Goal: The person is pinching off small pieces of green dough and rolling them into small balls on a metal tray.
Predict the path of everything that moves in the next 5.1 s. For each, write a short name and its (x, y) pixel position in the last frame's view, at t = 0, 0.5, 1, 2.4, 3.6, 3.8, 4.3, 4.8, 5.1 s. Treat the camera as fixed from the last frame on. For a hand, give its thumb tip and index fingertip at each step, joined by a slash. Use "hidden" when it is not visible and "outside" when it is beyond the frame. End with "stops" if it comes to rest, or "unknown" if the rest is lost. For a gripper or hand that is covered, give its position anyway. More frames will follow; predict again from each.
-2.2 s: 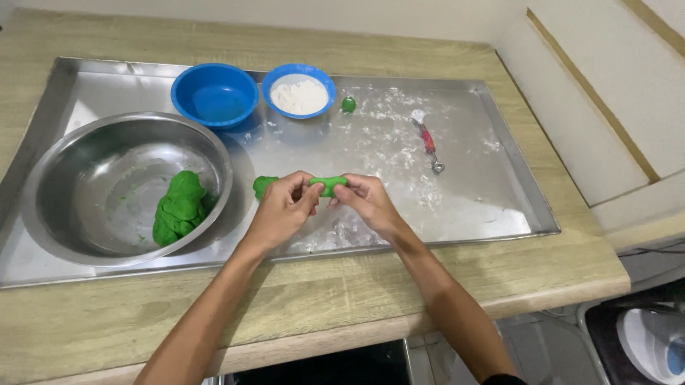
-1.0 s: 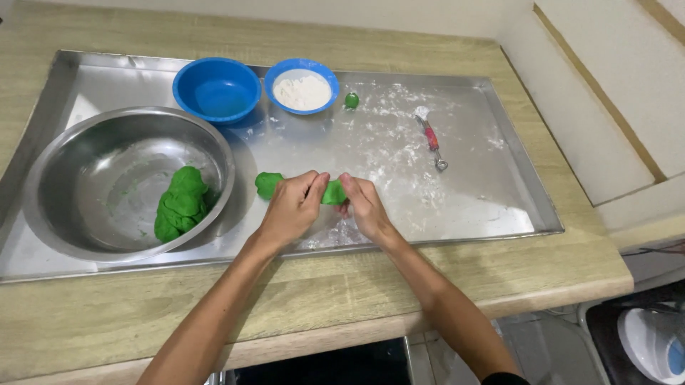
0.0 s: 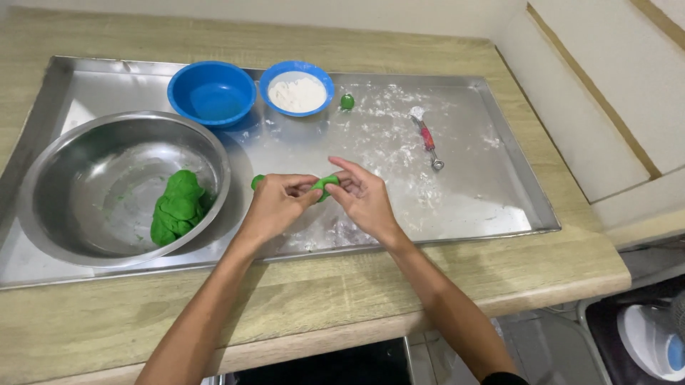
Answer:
left hand: (324, 193)/(319, 180) (326, 196)/(326, 201) (320, 183)/(315, 202) (316, 184)/(323, 180) (316, 191)/(319, 197) (322, 193)/(323, 197) (324, 190)/(326, 189) (316, 187)/(318, 183) (317, 187)/(320, 187)
right hand: (325, 187)/(328, 157) (330, 194)/(328, 165) (325, 184)/(322, 189) (323, 192)/(328, 197) (326, 189)/(322, 195) (328, 190)/(324, 194) (330, 184)/(325, 185) stops

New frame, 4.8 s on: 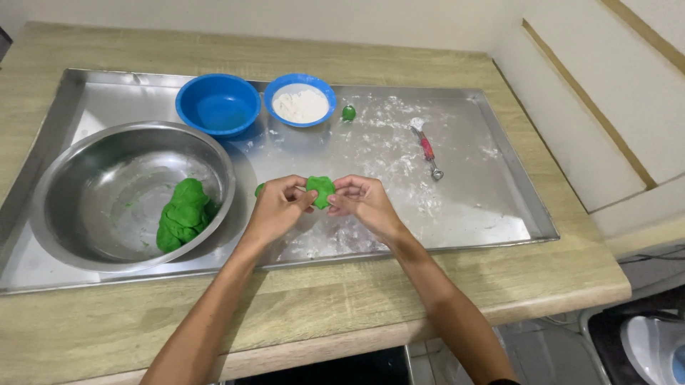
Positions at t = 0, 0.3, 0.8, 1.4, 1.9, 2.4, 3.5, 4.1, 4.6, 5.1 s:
left hand: (318, 194)/(320, 190) (319, 194)/(322, 195) (322, 202)/(325, 203) (305, 189)/(310, 192) (303, 186)/(309, 179) (305, 189)/(309, 183) (301, 185)/(308, 188) stops
right hand: (329, 197)/(327, 189) (324, 191)/(322, 191) (319, 197)/(324, 198) (338, 194)/(326, 187) (335, 176)/(329, 165) (312, 109)/(309, 109) (323, 170)/(321, 166) (316, 183)/(314, 178) (312, 129)/(310, 126) (310, 112)/(305, 105)

